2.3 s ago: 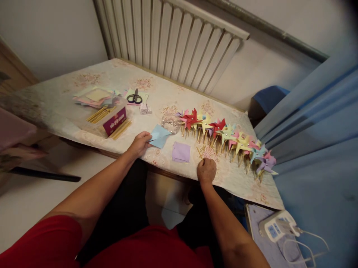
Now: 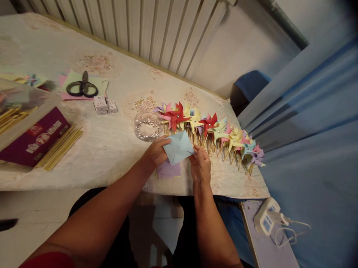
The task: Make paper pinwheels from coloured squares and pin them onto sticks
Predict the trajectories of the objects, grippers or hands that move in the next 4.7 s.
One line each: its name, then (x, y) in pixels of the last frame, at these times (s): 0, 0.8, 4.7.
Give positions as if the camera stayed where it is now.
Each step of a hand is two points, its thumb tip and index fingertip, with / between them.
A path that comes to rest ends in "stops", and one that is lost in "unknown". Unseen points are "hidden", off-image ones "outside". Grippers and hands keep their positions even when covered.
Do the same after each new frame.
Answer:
left hand: (173, 141)/(174, 136) (178, 141)/(182, 143) (179, 147)/(179, 143)
right hand: (197, 149)/(195, 147) (191, 143)/(191, 143) unknown

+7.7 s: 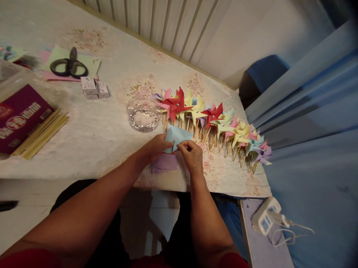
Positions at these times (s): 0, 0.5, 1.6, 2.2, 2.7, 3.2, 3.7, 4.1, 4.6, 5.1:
light blue paper square: (177, 138) (177, 138) (179, 140) (182, 151) (186, 144) (182, 141) (180, 141) (176, 139) stops
left hand: (180, 146)/(180, 143) (177, 147)/(180, 142) (176, 147)/(179, 143) (176, 157)/(182, 155) (181, 145)/(181, 144) (182, 145)/(182, 141) (179, 143)/(180, 139) (176, 140)/(177, 135) (174, 139)/(176, 136) (175, 142)/(177, 138)
right hand: (179, 144)/(180, 149) (180, 145)/(181, 149) (198, 139)/(202, 136) (181, 154)/(181, 157) (186, 146)/(187, 146) (182, 142)/(182, 141) (180, 143)/(181, 142) (184, 145)/(186, 140) (182, 148)/(178, 145) (179, 149)/(176, 149)

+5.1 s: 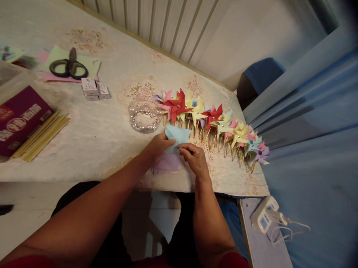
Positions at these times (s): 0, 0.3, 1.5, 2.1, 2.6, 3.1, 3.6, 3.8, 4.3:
light blue paper square: (177, 138) (177, 138) (178, 139) (180, 140) (181, 153) (182, 152) (185, 144) (183, 144) (180, 144)
left hand: (177, 143)/(179, 139) (178, 143)/(178, 140) (178, 144)/(178, 142) (178, 144)/(179, 143) (177, 157)/(178, 155) (180, 154)/(177, 153) (184, 148)/(183, 145) (182, 147)/(183, 143) (180, 145)/(181, 141)
right hand: (180, 150)/(178, 150) (178, 148)/(180, 150) (179, 146)/(181, 150) (193, 140)/(196, 138) (182, 155)/(183, 157) (183, 154)/(186, 156) (186, 145)/(186, 147) (184, 145)/(184, 146) (183, 145)/(182, 143)

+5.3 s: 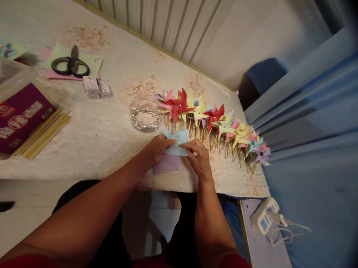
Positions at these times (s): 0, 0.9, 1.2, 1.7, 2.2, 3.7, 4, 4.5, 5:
light blue paper square: (177, 142) (177, 142) (177, 142) (177, 142) (177, 143) (179, 153) (180, 152) (184, 142) (180, 144)
left hand: (178, 143)/(179, 139) (179, 146)/(179, 144) (180, 145)/(181, 142) (180, 145)/(180, 142) (180, 146)/(181, 141) (177, 157)/(179, 157) (182, 156)/(181, 154) (186, 148)/(183, 146) (184, 147)/(184, 145)
right hand: (185, 149)/(180, 147) (181, 148)/(182, 154) (181, 147)/(182, 152) (183, 148)/(184, 152) (182, 147)/(183, 151) (183, 156)/(182, 159) (184, 154)/(184, 157) (187, 145)/(185, 147) (184, 145)/(182, 147)

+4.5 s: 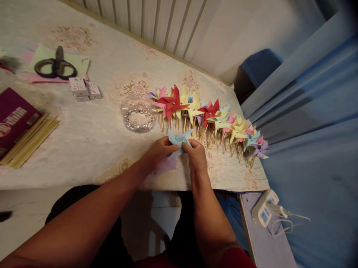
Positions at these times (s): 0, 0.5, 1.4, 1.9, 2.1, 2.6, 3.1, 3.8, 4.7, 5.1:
light blue paper square: (180, 141) (175, 143) (170, 138) (168, 137) (168, 137) (168, 137) (169, 137) stops
left hand: (181, 147)/(178, 145) (179, 146)/(180, 143) (171, 139)/(170, 137) (169, 137)/(168, 136) (169, 138)/(168, 136) (170, 140)/(169, 139) (171, 141)/(170, 141) (176, 142)/(171, 145) unknown
right hand: (183, 143)/(181, 145) (179, 144)/(177, 146) (184, 146)/(186, 143) (181, 146)/(185, 145) (178, 146)/(181, 144) (176, 146)/(177, 139) (178, 143)/(175, 141) (179, 140)/(175, 143) (177, 142)/(177, 146) (177, 143)/(177, 147)

